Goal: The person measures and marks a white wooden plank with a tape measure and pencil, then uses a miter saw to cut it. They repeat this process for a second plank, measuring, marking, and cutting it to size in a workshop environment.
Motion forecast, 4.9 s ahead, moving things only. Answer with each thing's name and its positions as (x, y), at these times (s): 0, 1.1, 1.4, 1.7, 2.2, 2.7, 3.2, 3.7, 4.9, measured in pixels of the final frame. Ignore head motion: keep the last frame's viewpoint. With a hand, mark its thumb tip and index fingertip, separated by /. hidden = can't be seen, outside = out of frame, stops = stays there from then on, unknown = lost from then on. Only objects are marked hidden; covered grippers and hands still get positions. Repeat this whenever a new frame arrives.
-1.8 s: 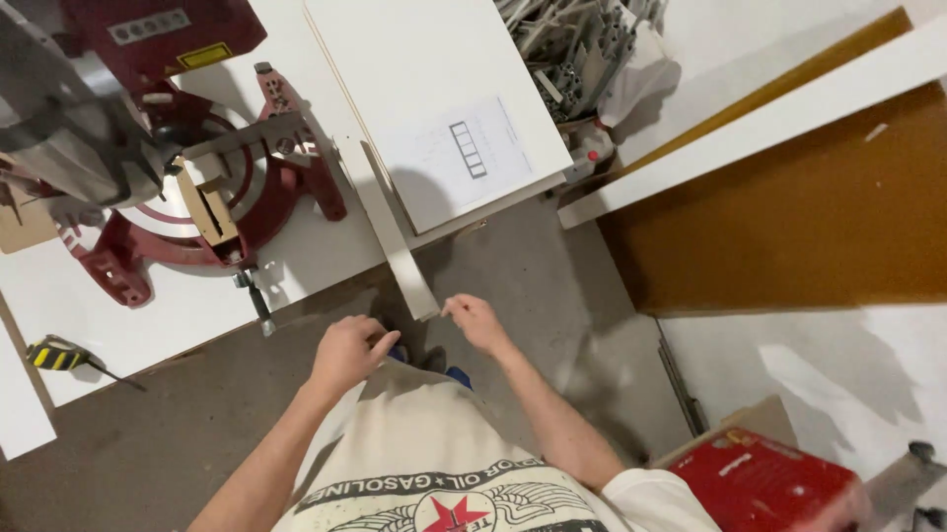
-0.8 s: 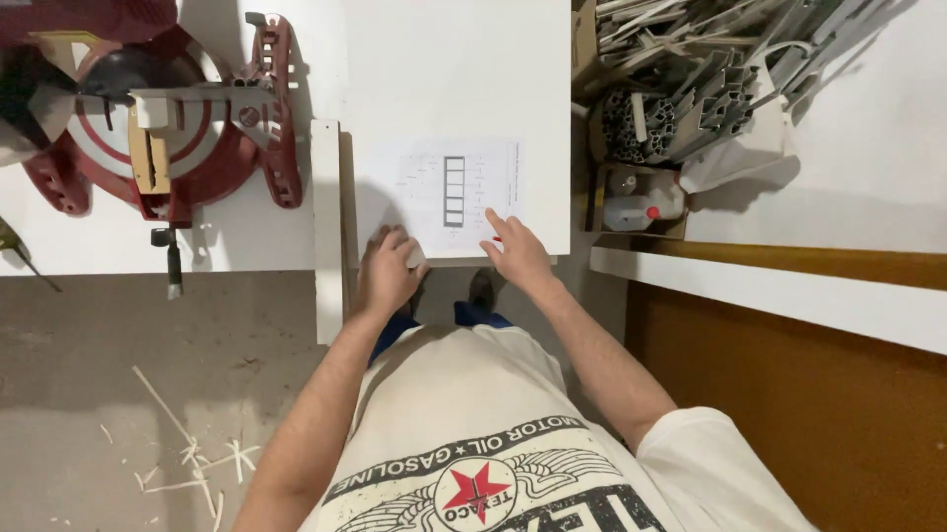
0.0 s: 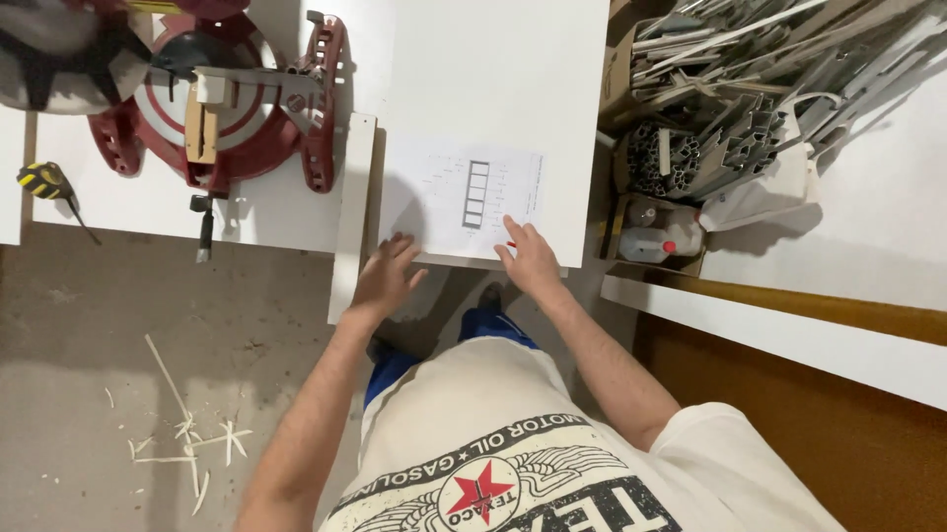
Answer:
short white wooden plank: (355, 185) (355, 185) (355, 196) (355, 195) (54, 214) outside (37, 140) (87, 115) (22, 114)
yellow and black tape measure: (44, 182) (44, 182) (44, 182) (44, 182) (44, 182) (44, 182) (44, 182) (44, 182) (86, 217)
red pencil: (511, 244) hidden hidden hidden (135, 280) hidden hidden hidden hidden
left hand: (425, 272)/(419, 251) (131, 347)/(138, 343) (69, 312)/(82, 314) (80, 267)/(92, 268) (32, 239)/(78, 235) outside (8, 129)/(41, 139) (69, 115)/(96, 139) outside/(23, 207)
right hand: (495, 248)/(504, 217) (266, 296)/(281, 289) (336, 231)/(364, 229) (350, 241)/(366, 238) (109, 279)/(132, 255) (67, 249)/(57, 225) (169, 154)/(181, 175) (214, 130)/(236, 142) (26, 230)/(24, 188)

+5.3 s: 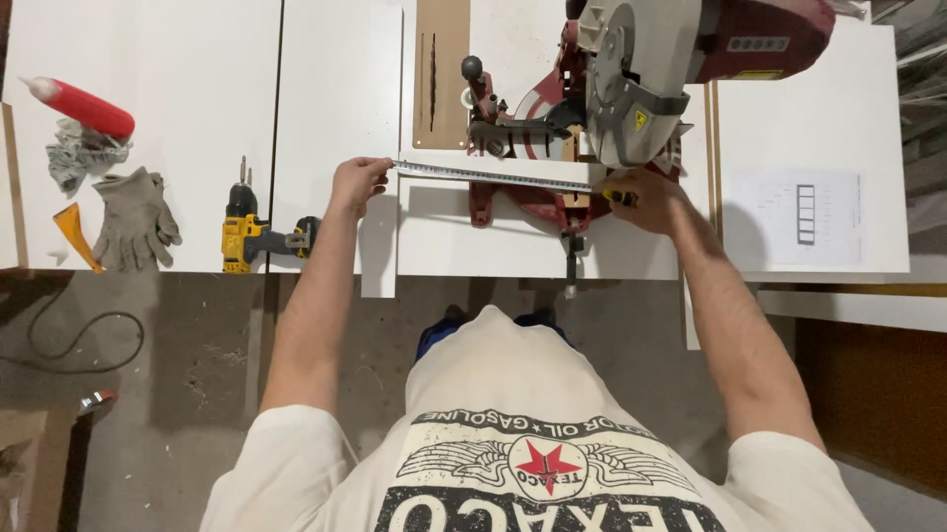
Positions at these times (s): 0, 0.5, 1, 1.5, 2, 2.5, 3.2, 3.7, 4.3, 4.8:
short white wooden plank: (496, 171) (489, 173) (481, 177) (465, 182) (451, 182) (445, 185) (443, 186) (443, 187) (443, 186) (454, 172)
yellow and black tape measure: (618, 195) (614, 180) (590, 184) (588, 182) (573, 178) (571, 178) (576, 175) stops
red pencil: hidden hidden hidden hidden hidden (574, 199) (569, 195) (568, 197) (598, 202) hidden
left hand: (392, 161)/(385, 165) (386, 158)/(374, 155) (393, 161)/(379, 153) (543, 196)/(555, 183) (528, 197)/(547, 183) (531, 193)/(546, 185) (531, 188)/(546, 184) (533, 188)/(546, 183) (530, 191)/(546, 183) (535, 187)/(556, 173)
right hand: (610, 204)/(601, 185) (609, 187)/(613, 160) (580, 196)/(597, 174) (589, 183)/(602, 168) (582, 197)/(596, 177) (555, 194)/(555, 187) (557, 191)/(558, 188) (558, 191)/(560, 188) (595, 185)/(591, 170) (595, 179)/(621, 150)

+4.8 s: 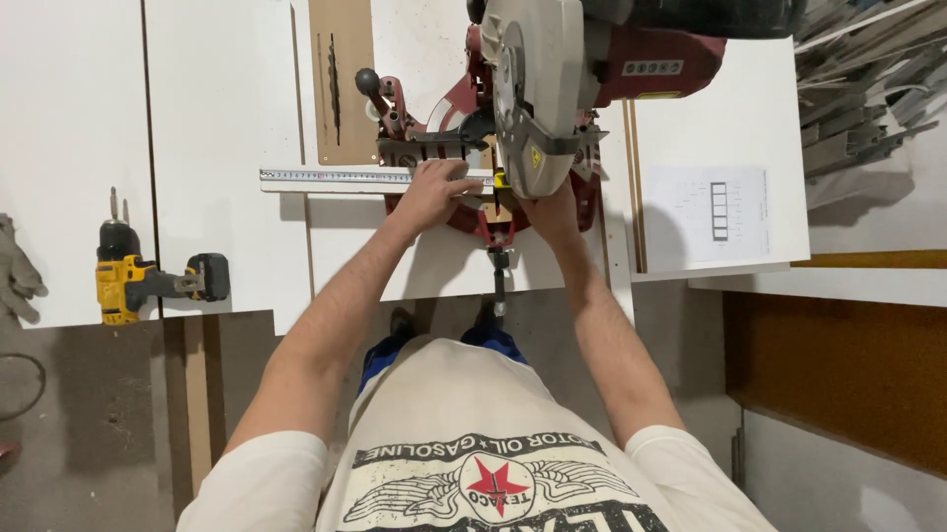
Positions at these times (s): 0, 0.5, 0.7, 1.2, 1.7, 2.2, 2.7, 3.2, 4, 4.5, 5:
short white wooden plank: (376, 182) (374, 172) (374, 172) (388, 172) (388, 172) (379, 172) (385, 173) (390, 161) (410, 162) stops
yellow and black tape measure: (503, 180) (503, 203) (495, 215) (401, 275) (343, 281) (346, 282) hidden hidden hidden hidden hidden
red pencil: hidden hidden hidden hidden (345, 255) (361, 268) hidden hidden hidden hidden hidden
red and grey miter saw: (521, 115) (521, 115) (521, 115) (521, 115) (521, 115) (521, 115) (521, 115) (521, 115) (531, 155) stops
small white wood offcut: hidden hidden hidden hidden hidden hidden (560, 226) (543, 243) hidden hidden hidden
left hand: (460, 198)/(480, 183) (460, 203)/(460, 181) (454, 203)/(455, 184) (384, 285)/(384, 259) (359, 295)/(331, 269) (407, 203)/(414, 190) (448, 182)/(463, 168) (439, 171)/(460, 157) (464, 167)/(470, 161) stops
right hand: (520, 188)/(544, 157) (514, 214)/(511, 194) (498, 225)/(501, 201) (402, 287)/(404, 261) (362, 275)/(347, 259) (520, 194)/(521, 193) (549, 234)/(563, 225) (652, 75)/outside (606, 229)/(612, 195) (603, 226)/(598, 202) (601, 227)/(596, 201)

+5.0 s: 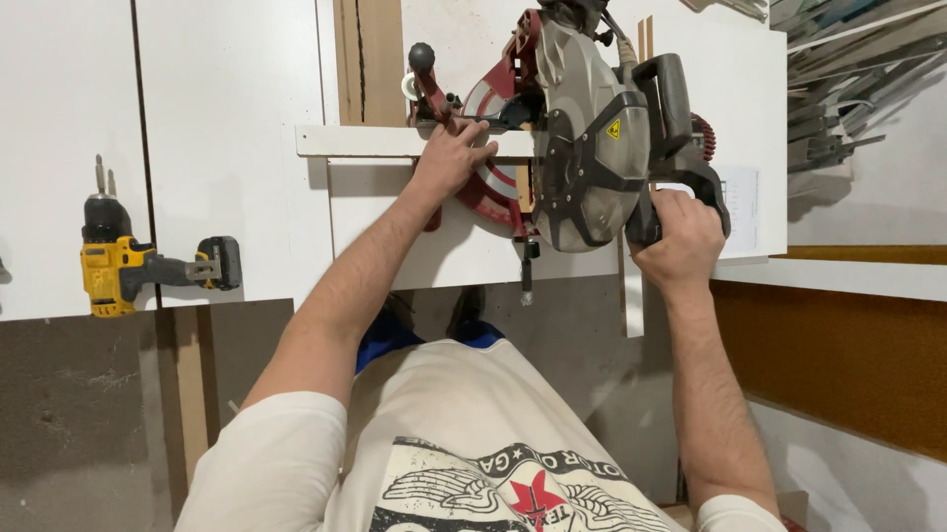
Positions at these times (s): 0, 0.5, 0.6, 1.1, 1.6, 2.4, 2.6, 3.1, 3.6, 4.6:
short white wooden plank: (414, 142) (413, 141) (412, 143) (412, 143) (414, 143) (415, 143) (414, 143) (413, 144) (412, 143) (381, 161)
red and grey miter saw: (570, 145) (569, 144) (569, 145) (569, 146) (573, 142) (573, 142) (570, 144) (568, 144) (564, 147) (570, 104)
left hand: (487, 155)/(495, 147) (487, 155)/(496, 147) (486, 155)/(494, 146) (488, 155)/(497, 147) (483, 153)/(489, 148) (484, 151)/(491, 147) (485, 152)/(490, 147) (486, 151)/(491, 148) (485, 151)/(491, 147) (448, 198)/(486, 191)
right hand: (646, 224)/(647, 199) (650, 225)/(649, 197) (651, 227)/(648, 198) (653, 222)/(647, 198) (658, 219)/(659, 191) (659, 212)/(663, 194) (653, 216)/(650, 202) (648, 224)/(650, 209) (630, 237)/(628, 223) (790, 115)/(820, 87)

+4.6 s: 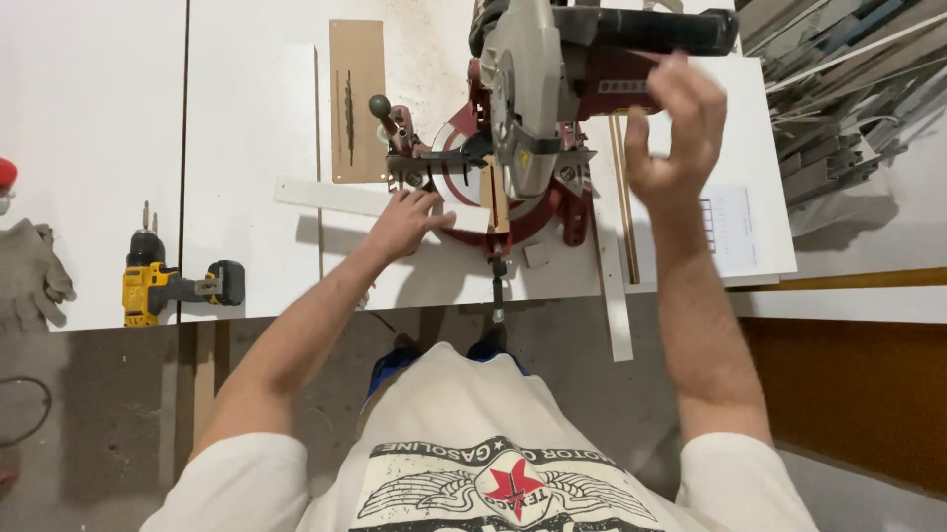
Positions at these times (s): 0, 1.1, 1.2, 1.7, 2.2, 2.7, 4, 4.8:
short white wooden plank: (380, 204) (211, 316) (205, 315) (284, 285) (203, 246) (234, 263) (237, 269) (304, 319)
yellow and black tape measure: hidden (343, 285) (343, 280) (332, 317) (430, 354) (349, 296) (413, 286) (448, 273)
left hand: (421, 226)/(454, 218) (245, 327)/(255, 327) (239, 336)/(240, 310) (317, 320)/(308, 291) (255, 275)/(239, 244) (216, 269)/(265, 238) (247, 269)/(254, 250) (318, 317)/(314, 330)
right hand: (636, 104)/(651, 77) (337, 302)/(342, 271) (337, 295)/(341, 264) (319, 342)/(321, 308) (423, 362)/(414, 339) (336, 304)/(329, 279) (394, 299)/(413, 277) (353, 288)/(366, 283)

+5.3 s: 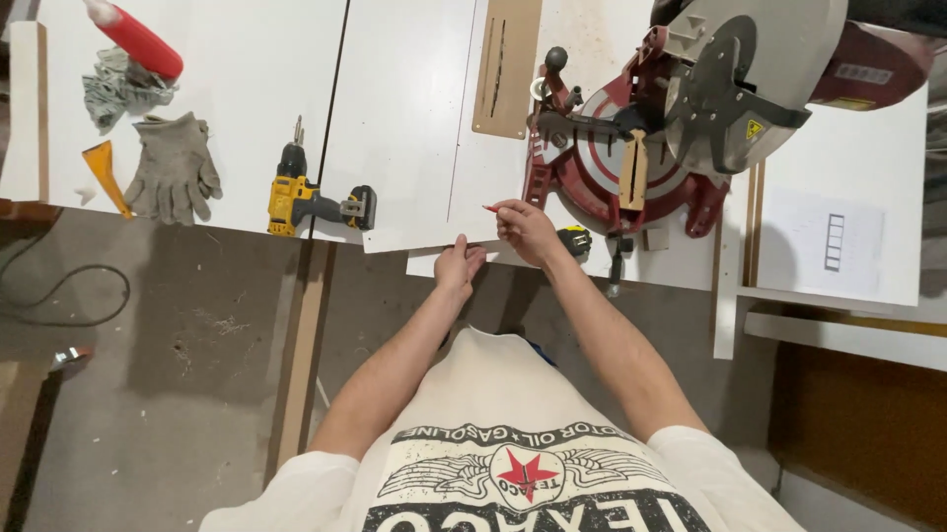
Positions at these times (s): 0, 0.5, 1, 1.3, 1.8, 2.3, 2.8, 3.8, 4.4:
short white wooden plank: (438, 235) (438, 236) (428, 234) (431, 231) (432, 231) (437, 234) (429, 240) outside (13, 83)
red pencil: (494, 208) (477, 231) (476, 231) (484, 227) (484, 231) (514, 229) (507, 214) (435, 251) (413, 250)
left hand: (461, 235)/(465, 245) (447, 248)/(440, 240) (447, 247)/(440, 242) (447, 247)/(440, 241) (447, 247)/(441, 240) (447, 247)/(442, 235) (419, 238)/(418, 218) (44, 161)/(9, 147) (46, 153)/outside
right hand: (498, 212)/(494, 208) (463, 232)/(459, 228) (463, 233)/(463, 230) (471, 229)/(471, 225) (468, 233)/(468, 230) (495, 227)/(494, 227) (496, 256)/(496, 222) (413, 249)/(405, 249) (388, 244)/(382, 243)

